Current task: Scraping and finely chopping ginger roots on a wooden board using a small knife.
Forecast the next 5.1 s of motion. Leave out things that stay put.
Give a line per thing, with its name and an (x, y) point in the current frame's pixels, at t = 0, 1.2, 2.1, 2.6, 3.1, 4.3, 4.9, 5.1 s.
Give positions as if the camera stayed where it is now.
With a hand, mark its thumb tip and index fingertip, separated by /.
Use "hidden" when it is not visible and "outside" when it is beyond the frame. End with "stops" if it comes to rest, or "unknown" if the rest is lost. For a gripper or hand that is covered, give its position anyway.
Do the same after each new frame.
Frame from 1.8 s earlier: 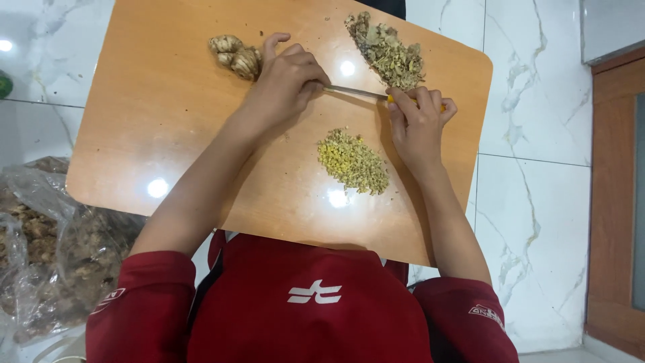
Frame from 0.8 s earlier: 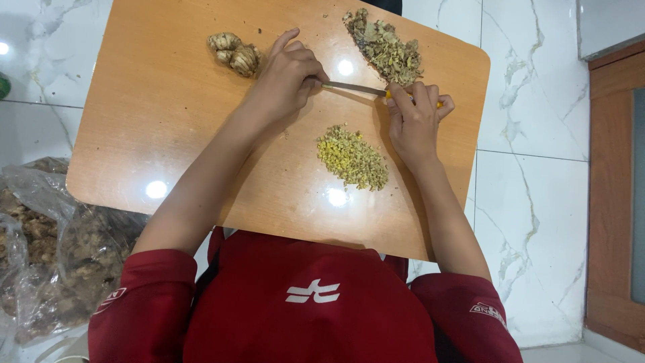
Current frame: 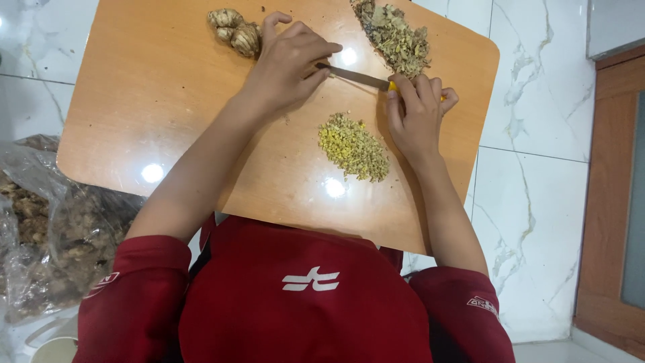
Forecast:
small knife with yellow handle: (375, 83) (374, 92) (370, 95) (366, 93) (366, 92) (362, 94) (370, 91) (367, 97)
left hand: (333, 74)/(341, 51) (331, 72)/(345, 34) (331, 70)/(346, 38) (333, 70)/(346, 43) (334, 73)/(344, 48) (334, 73)/(340, 58) stops
right hand: (399, 91)/(390, 83) (389, 110)/(388, 101) (385, 112)/(385, 104) (381, 107)/(381, 99) (379, 105)/(380, 101) (376, 106)/(376, 101) (385, 109)/(384, 103) (380, 114)/(378, 108)

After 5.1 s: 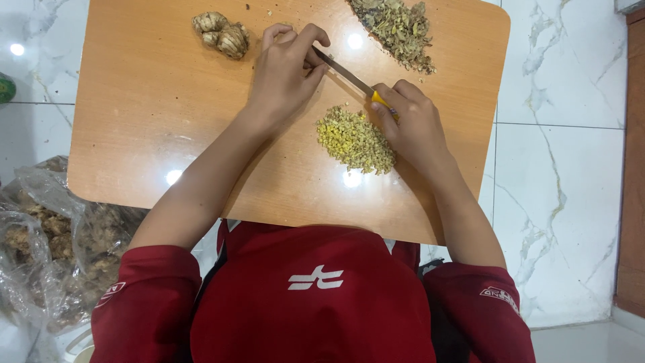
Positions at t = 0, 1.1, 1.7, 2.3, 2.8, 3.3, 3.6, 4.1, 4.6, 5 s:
small knife with yellow handle: (362, 87) (383, 84) (367, 93) (363, 91) (363, 88) (363, 93) (363, 92) (363, 92) (375, 81) (383, 73)
left hand: (324, 66)/(326, 48) (310, 65)/(315, 47) (322, 68)/(324, 51) (322, 67)/(323, 54) (324, 68)/(320, 54) (316, 49)/(315, 44) (315, 59)/(320, 51) (318, 63)/(315, 60) (316, 47)/(321, 33) (329, 76)/(320, 70)
right hand: (377, 103)/(375, 97) (402, 101)/(399, 96) (385, 109)/(384, 105) (384, 103)/(389, 112) (382, 101)/(382, 103) (377, 106)/(380, 105) (378, 104)/(380, 105) (381, 101)/(381, 103) (388, 98)/(391, 94) (396, 86)/(399, 81)

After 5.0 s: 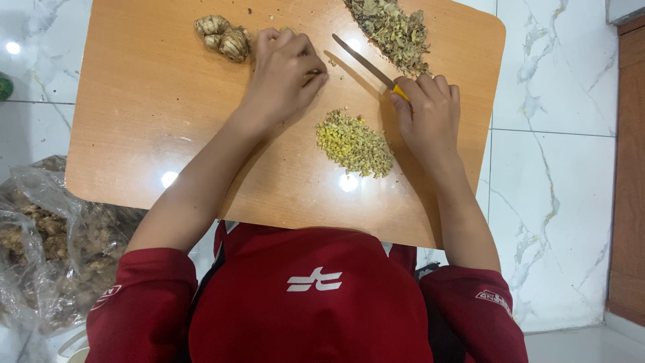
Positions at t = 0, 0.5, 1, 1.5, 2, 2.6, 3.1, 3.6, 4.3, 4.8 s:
small knife with yellow handle: (383, 79) (373, 93) (381, 93) (376, 79) (375, 78) (382, 68) (380, 66) (374, 71) (369, 77) (367, 77)
peeled ginger chunk: (290, 36) (290, 36) (291, 39) (296, 42) (322, 64) (324, 60) (326, 57) (320, 56) (325, 53) (326, 57)
small bunch of ginger slivers: (326, 84) (334, 96) (340, 108) hidden hidden hidden hidden hidden hidden hidden
left hand: (330, 81)/(321, 74) (277, 26)/(297, 19) (286, 38)/(292, 35) (298, 44)/(299, 36) (333, 76)/(324, 59) (318, 68)/(329, 50) (322, 67)/(333, 47) (324, 63)/(323, 44) (323, 52)/(325, 49) (322, 55)/(325, 60)
right hand: (395, 92)/(398, 86) (396, 90)/(387, 91) (402, 90)/(387, 92) (393, 90)/(390, 87) (387, 111)/(384, 91) (391, 96)/(387, 82) (388, 96)/(388, 79) (386, 101)/(381, 83) (382, 104)/(385, 96) (382, 101)/(382, 90)

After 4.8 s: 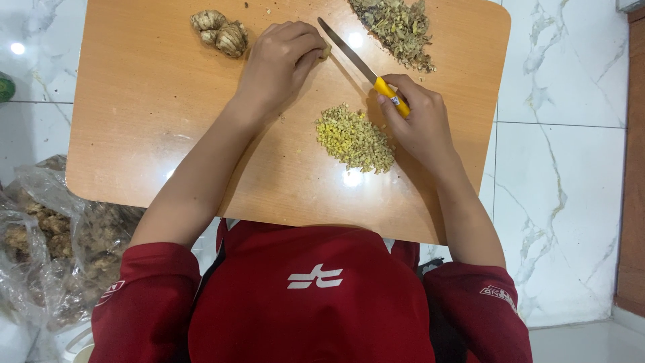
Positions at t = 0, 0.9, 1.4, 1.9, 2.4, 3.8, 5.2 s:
small knife with yellow handle: (366, 71) (362, 76) (347, 64) (345, 63) (364, 87) (401, 23) (381, 35)
peeled ginger chunk: (324, 50) (324, 50) (323, 53) (323, 52) (322, 48) hidden (292, 27)
left hand: (320, 49)/(322, 54) (323, 52)/(325, 49) (322, 49)/(326, 49) (323, 50)/(325, 51) (321, 51)/(322, 52) (340, 49)/(340, 44) (348, 63)/(346, 44)
right hand: (382, 95)/(381, 84) (378, 103)/(378, 91) (362, 90)/(362, 76) (360, 89)/(362, 75) (379, 116)/(381, 102) (398, 55)/(404, 52) (375, 70)/(375, 65)

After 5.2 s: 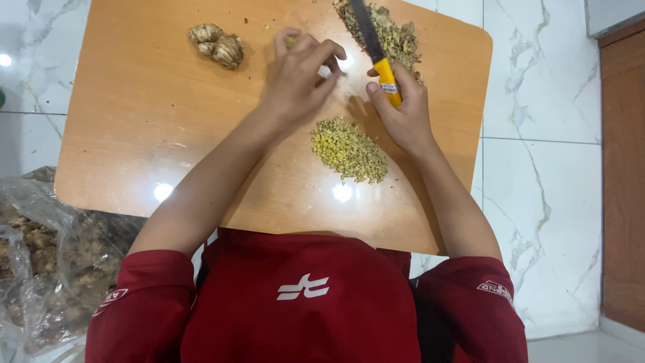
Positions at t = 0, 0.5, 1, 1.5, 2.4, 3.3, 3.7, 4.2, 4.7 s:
small knife with yellow handle: (375, 50) (362, 60) (365, 61) (396, 39) (389, 68) (369, 85) (365, 94) stops
thin ginger slice: (342, 74) (337, 69) (332, 63) (328, 58) (325, 70) (321, 74) stops
left hand: (343, 76)/(341, 58) (328, 58)/(331, 69) (332, 64)/(330, 63) (331, 61)/(327, 61) (322, 76)/(323, 69) (310, 60)/(318, 65) (319, 62)/(320, 65) stops
right hand: (369, 82)/(369, 78) (375, 88)/(377, 88) (375, 86)/(382, 90) (399, 65)/(402, 61) (415, 80)/(410, 74) (399, 102)/(404, 102) (394, 116)/(399, 117) (394, 122)/(396, 125) (390, 115)/(394, 117)

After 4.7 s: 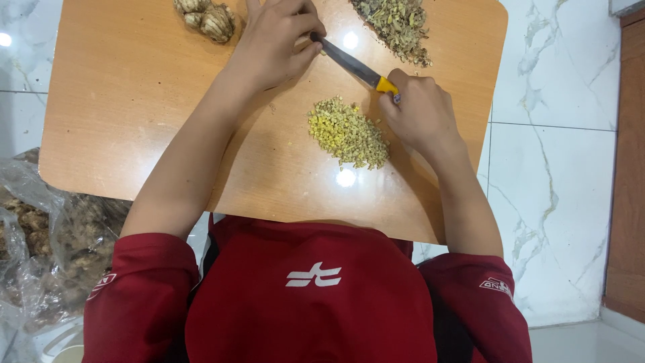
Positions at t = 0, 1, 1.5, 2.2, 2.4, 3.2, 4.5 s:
small knife with yellow handle: (365, 74) (369, 67) (365, 74) (374, 60) (376, 53) (377, 61) (360, 63)
left hand: (317, 40)/(318, 36) (302, 21)/(310, 14) (304, 32)/(313, 35) (292, 33)/(309, 13) (310, 54)/(322, 41) (312, 43)/(313, 46) (314, 36)/(310, 46)
right hand: (392, 96)/(397, 98) (396, 91)/(404, 91) (391, 99)/(398, 98) (399, 85)/(406, 85) (402, 82)/(404, 77) (399, 85)/(409, 89) (378, 90)/(387, 88)

